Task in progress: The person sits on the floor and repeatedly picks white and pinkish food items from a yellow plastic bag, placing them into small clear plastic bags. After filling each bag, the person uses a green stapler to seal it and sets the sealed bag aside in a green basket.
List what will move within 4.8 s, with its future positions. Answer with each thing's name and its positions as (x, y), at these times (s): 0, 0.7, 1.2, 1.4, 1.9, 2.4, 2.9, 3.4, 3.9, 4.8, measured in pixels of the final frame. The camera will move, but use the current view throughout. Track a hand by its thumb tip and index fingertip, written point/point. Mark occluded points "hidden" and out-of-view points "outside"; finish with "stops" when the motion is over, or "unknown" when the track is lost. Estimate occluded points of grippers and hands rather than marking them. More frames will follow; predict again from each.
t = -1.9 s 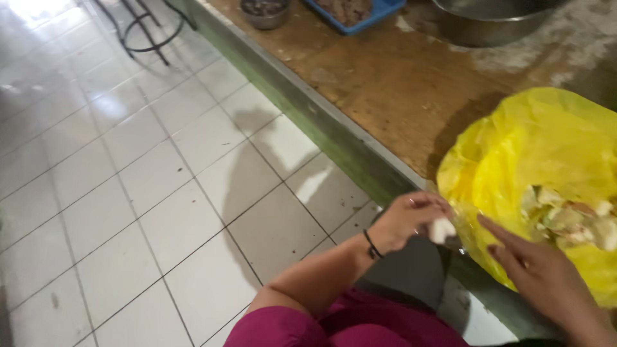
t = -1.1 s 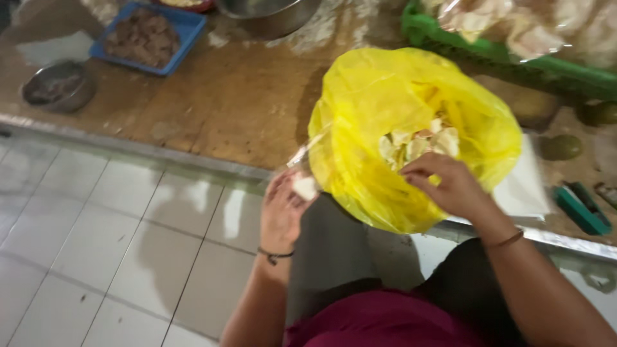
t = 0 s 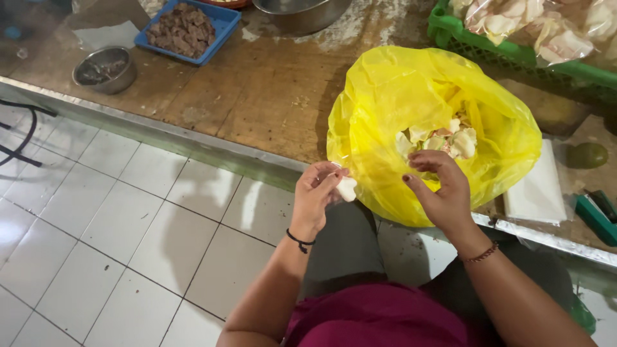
small clear plastic bag: (361, 183) (377, 188) (389, 189) (393, 189) (403, 188) (396, 191) (316, 193) (306, 190) (317, 183) (354, 188)
round white cracker with pink rim: hidden hidden hidden hidden hidden hidden hidden hidden (430, 156) (425, 184)
left hand: (335, 175)/(335, 168) (347, 181)/(347, 173) (368, 187)/(369, 186) (366, 176)/(363, 168) (378, 181)/(383, 177) (375, 189)/(375, 181) (301, 184)/(302, 176) (294, 180)/(291, 169) (308, 176)/(304, 166) (340, 183)/(337, 159)
right hand: (406, 176)/(416, 162) (387, 211)/(376, 190) (413, 175)/(404, 180) (412, 188)/(408, 181) (410, 209)/(404, 193) (402, 202)/(393, 195) (484, 144)/(473, 144) (443, 151)/(433, 145) (442, 152)/(438, 149) (449, 179)/(448, 175)

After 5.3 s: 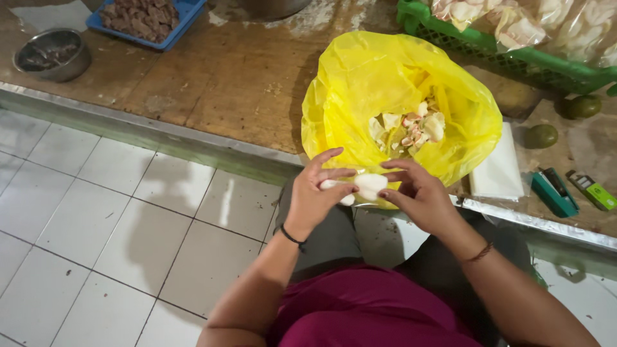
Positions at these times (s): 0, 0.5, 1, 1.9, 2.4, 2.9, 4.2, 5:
small clear plastic bag: (355, 191) (333, 188) (337, 196) (369, 198) (382, 214) (382, 216) (374, 226) (367, 226)
round white cracker with pink rim: (371, 185) (470, 173) (419, 204) (385, 201) (389, 212) (388, 212) (364, 211) (349, 209)
left hand: (350, 188)/(340, 152) (316, 172)/(315, 149) (307, 170)/(312, 151) (336, 182)/(336, 160) (358, 206)/(358, 176) (359, 203)/(361, 177) (363, 221)/(364, 191) (356, 226)/(356, 198)
right hand: (386, 196)/(386, 170) (496, 176)/(492, 159) (442, 200)/(437, 189) (426, 221)/(396, 205) (402, 230)/(398, 206) (408, 228)/(401, 211) (383, 269)/(381, 219) (372, 272)/(365, 226)

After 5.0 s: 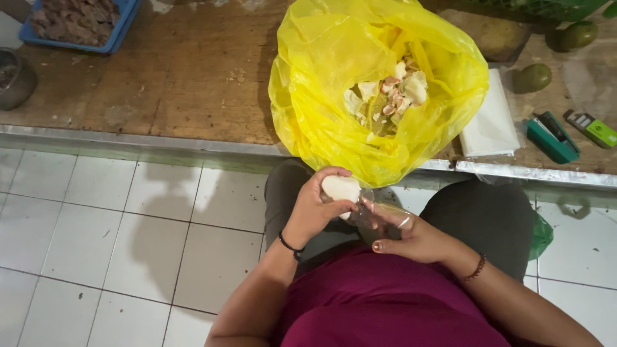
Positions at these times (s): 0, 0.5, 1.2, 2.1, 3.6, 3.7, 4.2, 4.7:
small clear plastic bag: (362, 203) (358, 200) (353, 187) (284, 172) (369, 161) (372, 164) (376, 170) (380, 178)
round white cracker with pink rim: (341, 189) (334, 185) (347, 172) (268, 149) (356, 132) (362, 137) (371, 147) (375, 152)
small white cracker: hidden hidden hidden hidden (384, 177) (388, 183) (385, 184) (380, 189)
left hand: (351, 205)/(347, 176) (346, 197)/(344, 173) (327, 169)/(333, 156) (252, 159)/(250, 137) (343, 146)/(340, 108) (348, 150)/(345, 111) (364, 164)/(356, 122) (372, 171)/(359, 128)
right hand: (374, 248)/(360, 203) (368, 231)/(355, 195) (386, 208)/(341, 203) (418, 112)/(411, 103) (415, 206)/(393, 173) (414, 210)/(399, 176) (392, 204)/(388, 171) (392, 202)/(391, 178)

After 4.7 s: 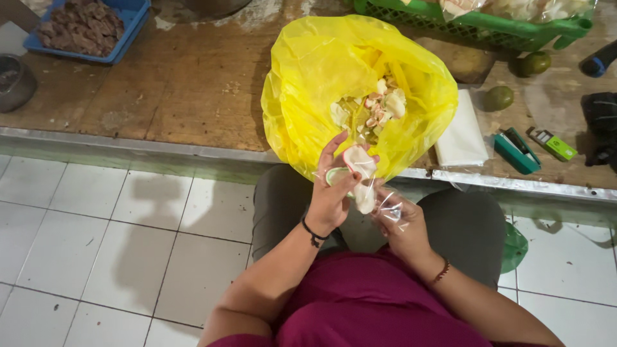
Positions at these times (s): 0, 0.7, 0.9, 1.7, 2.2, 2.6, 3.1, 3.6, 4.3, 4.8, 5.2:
small clear plastic bag: (364, 187) (362, 189) (364, 188) (361, 182) (359, 185) (356, 194) (354, 192) (332, 188) (288, 183) stops
round white cracker with pink rim: (359, 161) (353, 164) (359, 165) (348, 159) (347, 163) (354, 173) (350, 168) (317, 158) (266, 158) stops
small white cracker: (364, 198) (350, 196) (361, 196) (349, 186) (353, 194) (349, 204) (345, 199) (328, 190) (277, 181) stops
left hand: (356, 178)/(345, 139) (322, 171)/(328, 146) (339, 176)/(359, 160) (381, 202)/(371, 171) (336, 179)/(337, 145) (348, 178)/(338, 151) (344, 174)/(340, 156) (315, 167)/(314, 151) (258, 163)/(263, 147) stops
right hand: (376, 212)/(375, 189) (370, 219)/(363, 197) (374, 211)/(373, 191) (378, 214)/(373, 202) (385, 220)/(377, 189) (372, 228)/(359, 205) (373, 232)/(355, 213) (358, 229)/(366, 184) (395, 126)/(390, 121) (401, 132)/(403, 127) (413, 157)/(401, 144)

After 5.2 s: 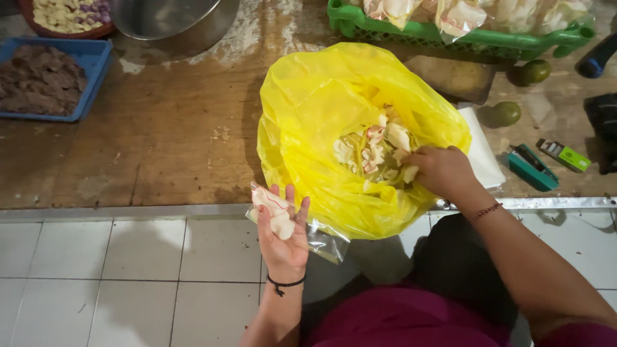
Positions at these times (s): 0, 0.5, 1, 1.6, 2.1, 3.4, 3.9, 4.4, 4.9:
small clear plastic bag: (296, 225) (293, 223) (289, 225) (293, 223) (295, 224) (294, 205) (272, 191) (266, 182) (291, 177)
round white cracker with pink rim: (269, 200) (267, 199) (260, 202) (266, 200) (268, 201) (271, 180) (241, 170) (235, 163) (259, 154)
small white cracker: (282, 227) (283, 225) (276, 227) (281, 225) (282, 226) (289, 209) (261, 197) (256, 189) (281, 183)
pale curled cracker: (410, 172) (408, 154) (365, 166) (365, 166) (365, 166) (365, 166) (365, 166) hidden hidden
white oval cracker: hidden hidden hidden hidden hidden hidden hidden (380, 142) (374, 196)
left hand: (261, 209)/(261, 189) (260, 208)/(257, 187) (253, 212)/(251, 190) (258, 209)/(256, 186) (258, 209)/(257, 187) (265, 192)/(262, 170) (232, 183)/(233, 159) (226, 177)/(222, 152) (254, 168)/(246, 144)
right hand: (416, 173)/(402, 161) (411, 163)/(398, 141) (388, 122)/(383, 110) (390, 129)/(383, 118) (398, 133)/(395, 126) (375, 133)/(373, 123) (392, 123)/(392, 116) (389, 138)/(377, 133) (393, 195)/(388, 184)

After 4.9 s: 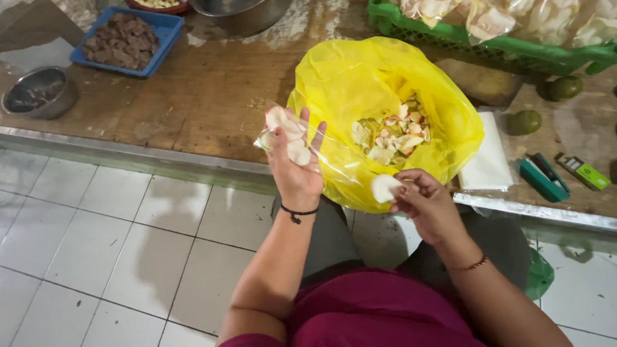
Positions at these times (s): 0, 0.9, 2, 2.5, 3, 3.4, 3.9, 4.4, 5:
small clear plastic bag: (308, 148) (353, 167) (358, 175) (353, 176) (330, 170) (291, 172) (280, 173) stops
white oval cracker: (385, 188) (364, 171) (363, 172) (354, 174) (330, 167) (290, 168) (279, 170) stops
white and pink cracker piece: hidden hidden hidden hidden hidden hidden (394, 157) (395, 156) (403, 145)
left hand: (277, 131)/(275, 113) (343, 154)/(334, 135) (339, 164)/(339, 155) (350, 167)/(346, 155) (326, 160)/(321, 153) (283, 162)/(276, 153) (270, 164)/(272, 157) stops
right hand: (403, 190)/(400, 179) (384, 210)/(371, 187) (388, 211)/(378, 176) (380, 217)/(369, 186) (376, 213)/(378, 167) (450, 140)/(445, 125) (414, 157)/(410, 151) (410, 154)/(413, 150) (415, 159)/(414, 153)

